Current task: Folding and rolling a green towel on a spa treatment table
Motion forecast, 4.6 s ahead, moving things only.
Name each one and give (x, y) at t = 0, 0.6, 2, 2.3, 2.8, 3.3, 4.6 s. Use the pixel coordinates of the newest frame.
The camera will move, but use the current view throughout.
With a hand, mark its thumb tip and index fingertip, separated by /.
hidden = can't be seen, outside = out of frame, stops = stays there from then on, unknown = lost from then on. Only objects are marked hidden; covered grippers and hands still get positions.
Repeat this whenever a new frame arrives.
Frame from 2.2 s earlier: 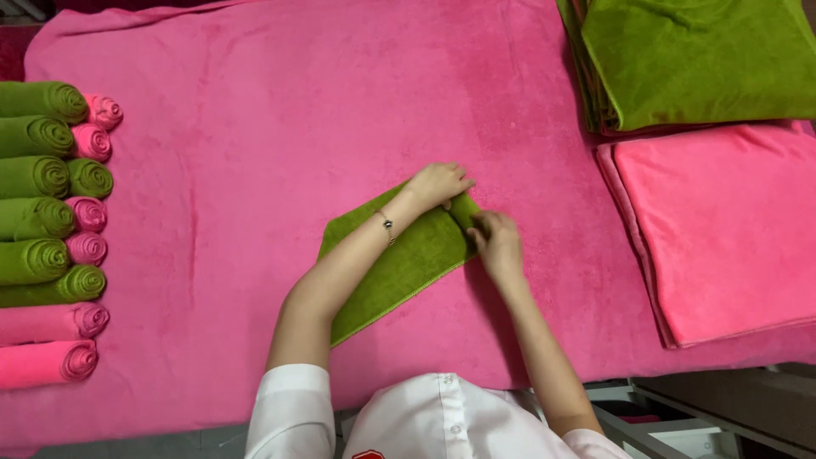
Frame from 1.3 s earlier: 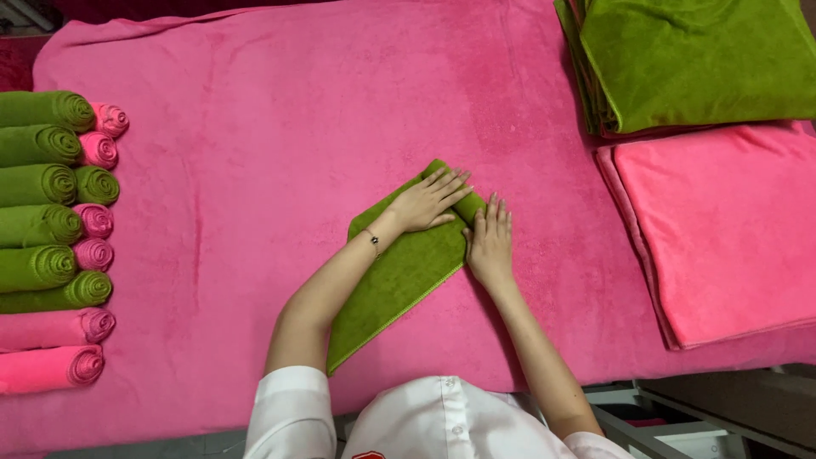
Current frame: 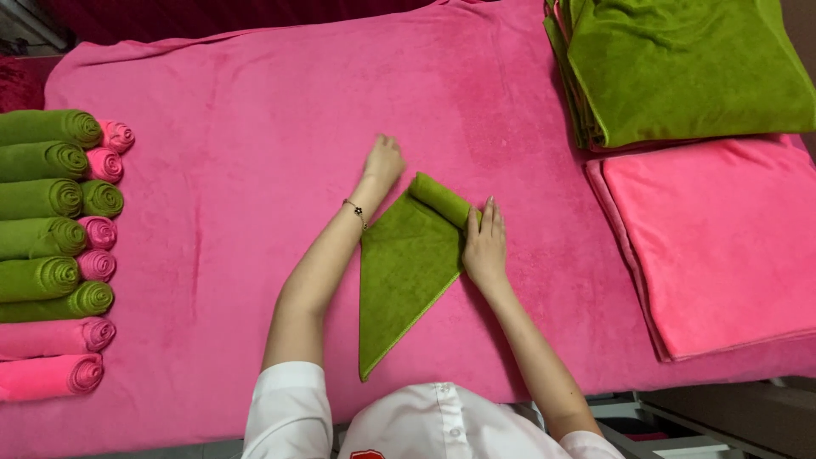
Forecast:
green towel: (412, 250) (424, 245) (436, 233) (427, 240) (433, 241) (437, 211) (444, 218)
left hand: (400, 167)/(395, 162) (449, 169)/(449, 165) (449, 179)/(456, 167) (433, 209)/(443, 172) (435, 206)/(448, 175) (432, 181)/(445, 165) (454, 234)/(463, 187)
right hand: (472, 232)/(472, 209) (473, 210)/(483, 195) (477, 214)/(472, 189) (461, 224)/(458, 206) (463, 227)/(472, 197) (438, 235)/(438, 203) (395, 334)/(396, 285)

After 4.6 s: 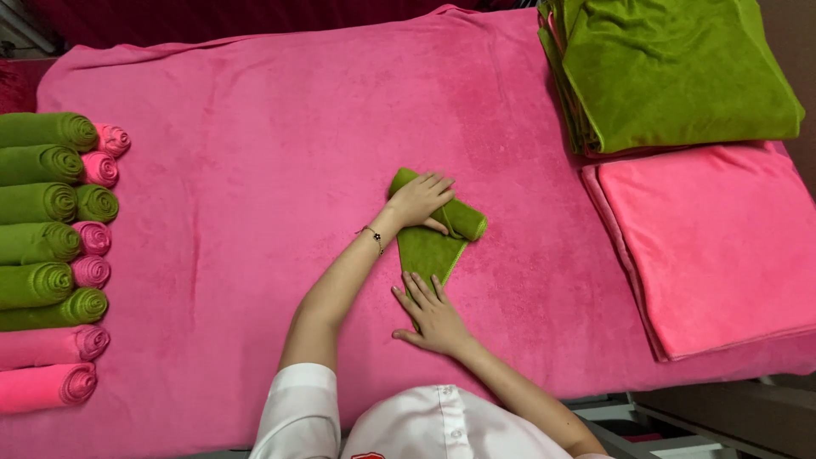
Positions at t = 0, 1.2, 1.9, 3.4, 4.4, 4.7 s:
green towel: (437, 222) (430, 235) (435, 203) (451, 243) (448, 261) (454, 261)
left hand: (447, 238)/(456, 191) (430, 250)/(443, 204) (441, 219)/(443, 176) (461, 260)/(439, 224) (455, 259)/(447, 246) (454, 261)/(457, 252)
right hand: (390, 337)/(391, 288) (446, 245)/(447, 215) (437, 278)/(435, 258) (463, 251)/(462, 252) (460, 268)/(458, 265) (461, 271)/(456, 272)

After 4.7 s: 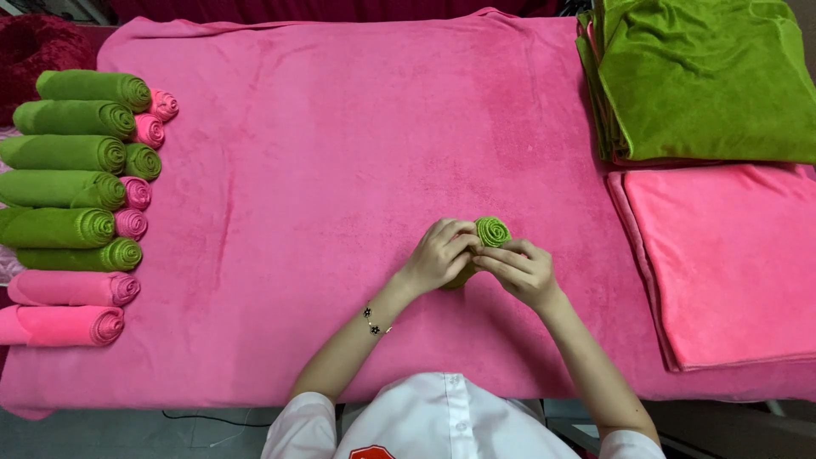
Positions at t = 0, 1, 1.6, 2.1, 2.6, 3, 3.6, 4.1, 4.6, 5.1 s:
left hand: (474, 253)/(477, 243) (484, 247)/(488, 234) (484, 251)/(486, 242) (491, 252)/(490, 242) (479, 250)/(480, 240) stops
right hand: (482, 258)/(477, 259) (485, 250)/(493, 235) (482, 255)/(488, 244) (487, 258)/(494, 245) (476, 256)/(483, 243) (481, 256)/(491, 241) (480, 254)/(481, 237) (477, 251)/(477, 238) (480, 253)/(482, 241) (480, 256)/(484, 243)

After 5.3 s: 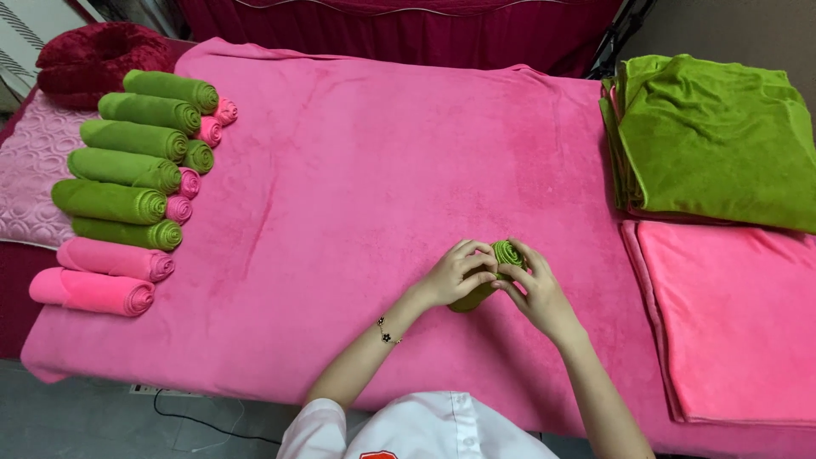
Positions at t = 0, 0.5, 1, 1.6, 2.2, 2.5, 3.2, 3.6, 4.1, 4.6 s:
green towel: (485, 277) (490, 279) (488, 281) (481, 279) (478, 275) (476, 274) (482, 276) (479, 276) (484, 269) (457, 266)
left hand: (495, 276)/(497, 266) (503, 278)/(505, 269) (497, 280)/(497, 272) (490, 274)/(491, 264) (487, 269)/(489, 262) (484, 270)/(486, 261) (490, 270)/(491, 263) (489, 268)/(489, 262) (501, 292)/(495, 249) (471, 294)/(467, 250)
right hand: (495, 282)/(499, 270) (501, 283)/(507, 271) (497, 285)/(501, 272) (498, 288)/(498, 270) (490, 277)/(487, 260) (488, 277)/(483, 262) (493, 278)/(491, 263) (489, 277)/(491, 263) (506, 271)/(507, 259) (490, 279)/(498, 272)

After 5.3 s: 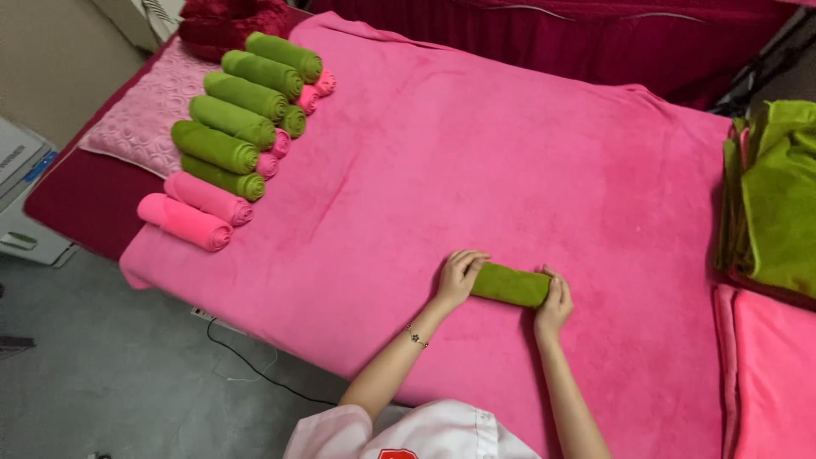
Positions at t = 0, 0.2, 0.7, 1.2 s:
green towel: (506, 284) (504, 283) (503, 283) (527, 293)
left hand: (481, 257)/(491, 258) (495, 272)/(490, 259) (471, 266)/(462, 249) (510, 300)/(480, 287)
right hand: (555, 277)/(544, 267) (546, 267)/(542, 255) (547, 276)/(541, 265) (568, 329)/(570, 313)

